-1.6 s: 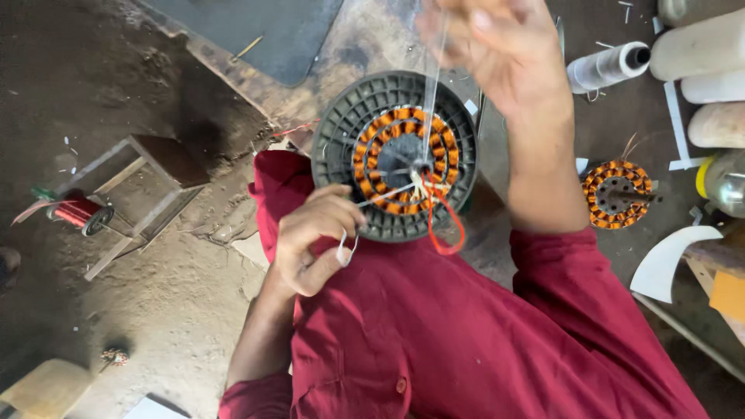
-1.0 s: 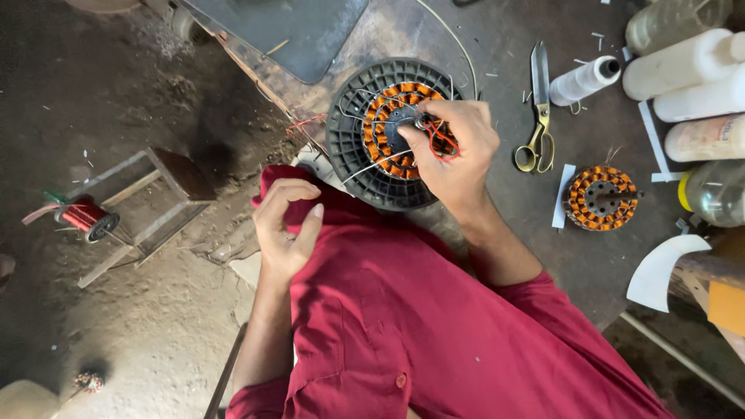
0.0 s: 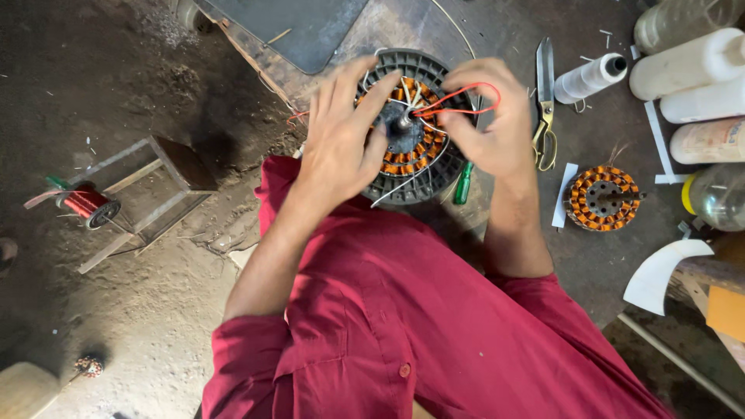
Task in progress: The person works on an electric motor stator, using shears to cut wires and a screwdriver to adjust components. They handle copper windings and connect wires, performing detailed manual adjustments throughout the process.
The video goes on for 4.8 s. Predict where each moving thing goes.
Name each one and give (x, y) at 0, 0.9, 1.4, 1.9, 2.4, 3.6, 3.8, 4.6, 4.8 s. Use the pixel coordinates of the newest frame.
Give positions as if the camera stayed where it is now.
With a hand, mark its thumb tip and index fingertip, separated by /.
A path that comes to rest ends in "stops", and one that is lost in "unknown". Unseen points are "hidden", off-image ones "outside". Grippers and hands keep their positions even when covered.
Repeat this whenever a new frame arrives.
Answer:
copper-wound stator with red and black leads: (402, 126) (412, 112) (412, 112) (412, 112) (412, 112) (406, 115) (408, 114) (408, 90) (412, 86)
white tying string: (402, 183) (383, 164) (393, 148) (402, 149) (404, 151) (411, 130) (417, 132) stops
left hand: (373, 128)/(389, 76) (375, 205)/(371, 193) (373, 166)/(374, 151) (389, 185)/(390, 172) (391, 181)/(393, 171) (359, 164)/(385, 125) (351, 168)/(384, 128) (398, 155)/(394, 150) (390, 157)/(380, 147)
right hand: (440, 116)/(444, 83) (419, 228)/(424, 220) (373, 197)/(397, 195) (405, 172)/(408, 165) (398, 179)/(411, 161) (447, 124)/(450, 131) (457, 127)/(466, 138) (444, 146)/(439, 159) (446, 140)/(446, 156)

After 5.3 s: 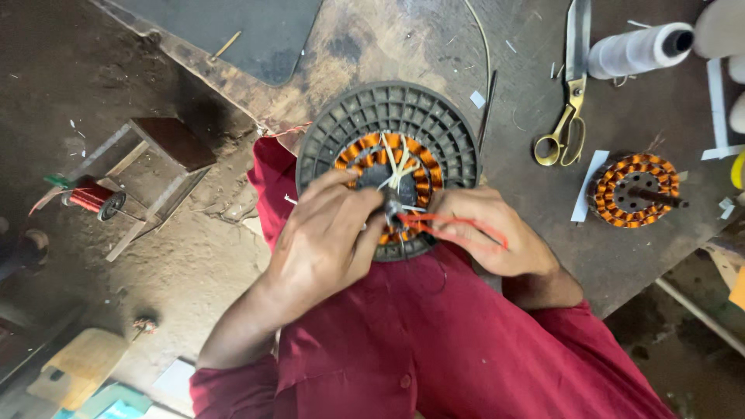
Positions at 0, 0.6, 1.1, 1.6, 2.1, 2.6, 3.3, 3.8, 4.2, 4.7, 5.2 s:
copper-wound stator with red and black leads: (389, 186) (385, 182) (391, 193) (388, 231) (388, 231) (388, 231) (388, 231) (388, 231) (384, 174) (375, 146) (381, 141)
brass-handled shears: (575, 91) (575, 91) (575, 91) (575, 91) (575, 91) (575, 91) (575, 91) (575, 91) (593, 92) (574, 147) (501, 243)
white tying string: (402, 209) (391, 203) (384, 209) (389, 197) (391, 225) (389, 209) (401, 216) (396, 232) (386, 251) (386, 251) (373, 227)
left hand: (383, 216)/(378, 202) (382, 224)/(377, 226) (386, 226)/(379, 215) (386, 228)/(374, 222) (386, 232)/(380, 224) (356, 204)/(367, 215) (381, 245)/(363, 239) (375, 261)/(339, 193) (416, 190)/(373, 133) (372, 157)/(354, 145) (367, 168)/(357, 160)
right hand: (440, 228)/(441, 230) (384, 255)/(384, 253) (396, 204)/(388, 205) (397, 223)/(383, 224) (399, 250)/(408, 247) (407, 233)/(428, 242) (439, 230)/(438, 236) (464, 353)/(456, 337) (564, 146)/(584, 121) (555, 163)/(566, 185) (533, 288)/(518, 265)

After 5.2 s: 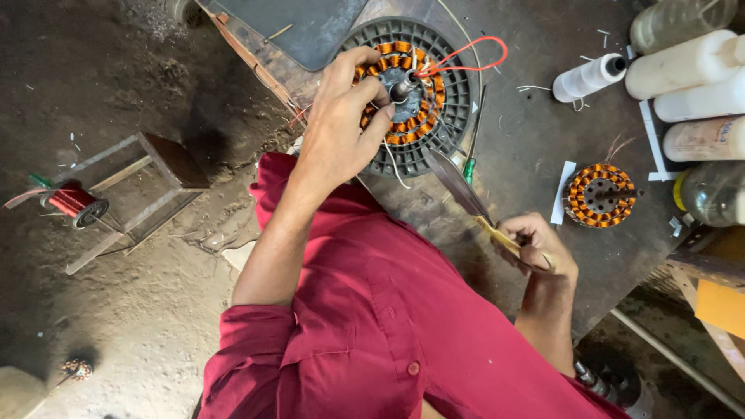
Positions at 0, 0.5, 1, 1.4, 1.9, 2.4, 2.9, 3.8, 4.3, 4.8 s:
copper-wound stator with red and black leads: (397, 93) (393, 89) (394, 93) (399, 96) (384, 91) (384, 91) (393, 95) (398, 84) (393, 78) (397, 83)
brass-handled shears: (484, 221) (458, 203) (414, 161) (404, 145) (494, 242) (595, 250) (524, 176) (433, 147) (428, 75) (487, 144)
white tying string: (390, 155) (390, 152) (397, 159) (400, 161) (471, 116) (534, 77) stops
left hand: (386, 114)/(379, 105) (379, 116)/(373, 107) (382, 114)/(376, 106) (386, 117)/(380, 108) (445, 183)/(446, 171) (477, 210)/(498, 174) (463, 50)/(455, 57) outside/(462, 23) outside/(455, 16) (425, 35)/(431, 11)
right hand: (516, 253)/(500, 248) (512, 234)/(479, 245) (457, 199)/(435, 213) (444, 189)/(420, 199) (494, 237)/(495, 219) (600, 328)/(546, 260) (565, 217)/(500, 193) (455, 208)/(411, 179) (426, 158)/(410, 139) (483, 207)/(466, 168)

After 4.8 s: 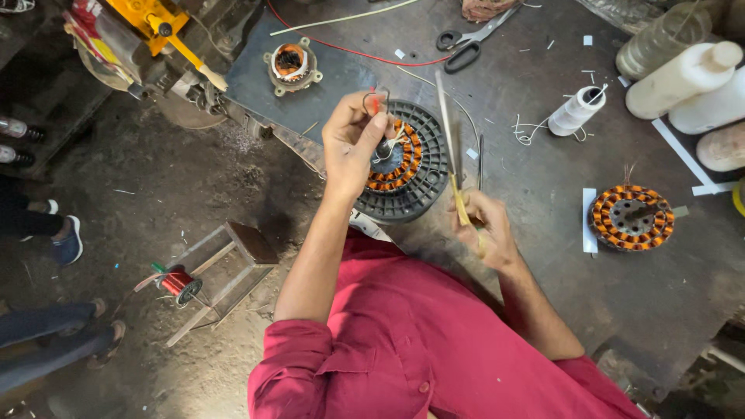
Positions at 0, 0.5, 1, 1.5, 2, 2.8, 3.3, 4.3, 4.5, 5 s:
brass-handled shears: (454, 184) (443, 166) (443, 157) (444, 164) (475, 159) (429, 150) (432, 140) (469, 135) (476, 137) (447, 154)
left hand: (383, 115)/(384, 100) (402, 133)/(406, 127) (397, 139)/(407, 126) (403, 135)/(396, 122) (386, 124)/(387, 121) (396, 129)/(398, 125) (397, 132)/(399, 126) (389, 135)/(389, 124) (398, 118)/(403, 119) (410, 123)/(409, 125)
right hand: (462, 236)/(452, 210) (434, 220)/(462, 195) (429, 196)/(457, 177) (438, 215)/(457, 181) (501, 205)/(466, 193) (424, 199)/(448, 172) (420, 177)/(443, 156) (515, 172)/(462, 173) (516, 183)/(472, 177) (444, 207)/(456, 171)

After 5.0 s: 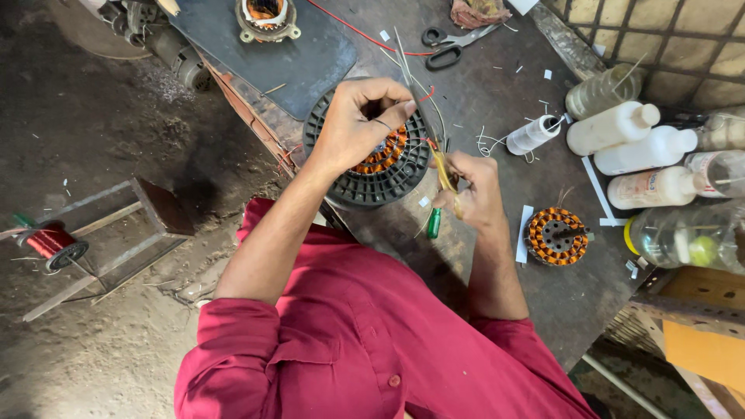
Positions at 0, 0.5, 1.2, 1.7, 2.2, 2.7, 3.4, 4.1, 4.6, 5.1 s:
copper-wound stator with red and black leads: (371, 139) (370, 138) (374, 136) (379, 138) (376, 141) (383, 139) (378, 144) (374, 148) (375, 138) (364, 159)
brass-handled shears: (434, 148) (437, 127) (460, 144) (444, 138) (448, 127) (482, 176) (474, 192) (477, 207) stops
left hand: (410, 107)/(409, 109) (406, 109)/(410, 102) (400, 85)/(413, 97) (424, 106)/(427, 102) (420, 108)/(428, 100) (431, 139)/(434, 114) (424, 91)/(422, 99) (423, 67)/(417, 80) (220, 124)/(242, 129) (198, 289)/(179, 282)
right hand: (424, 201)/(437, 167) (417, 161)/(449, 154) (478, 194)/(447, 174) (429, 189)/(449, 165) (425, 167)/(456, 155) (471, 191)/(478, 205) (460, 211)/(477, 213) (382, 109)/(372, 94) (469, 93)/(447, 91) (375, 159)/(380, 146)

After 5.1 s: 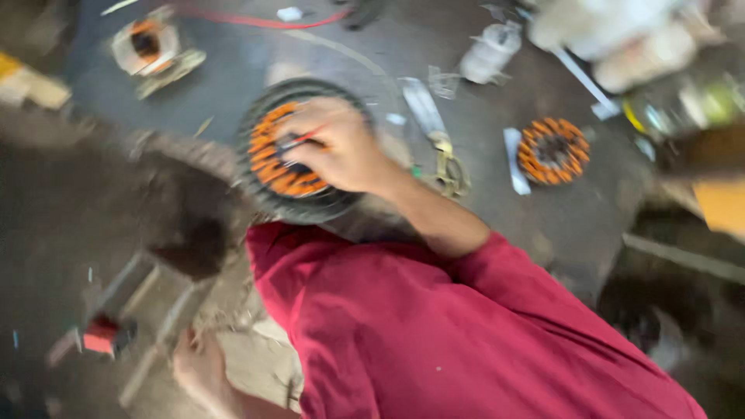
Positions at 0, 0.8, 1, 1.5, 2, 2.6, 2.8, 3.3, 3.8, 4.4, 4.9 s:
copper-wound stator with red and black leads: (293, 149) (656, 156) (640, 166) (616, 158) (607, 160) stops
copper-wound stator with bare leads: (553, 151) (553, 151) (553, 151) (553, 151) (565, 145) (363, 174) (299, 208) (318, 229) (341, 195) (299, 161) (316, 155)
left hand: (207, 326)/(188, 325) (226, 263)/(210, 254) (229, 258)/(214, 249) (254, 253)/(245, 245) (250, 252)/(238, 239) (366, 237)/(355, 224) (327, 246)/(322, 231) (339, 258)/(343, 241) (282, 279)/(290, 271) (325, 220)/(270, 172) (352, 196)/(311, 174)
right hand: (288, 161)/(286, 145) (704, 142)/(716, 138) (683, 149)/(696, 148) (626, 145)/(649, 132) (569, 133)/(577, 126) (380, 132)/(374, 126) (303, 168)/(305, 164) (307, 203)/(303, 199) (337, 171)/(334, 169) (320, 153)/(293, 142) (368, 188)/(360, 160)

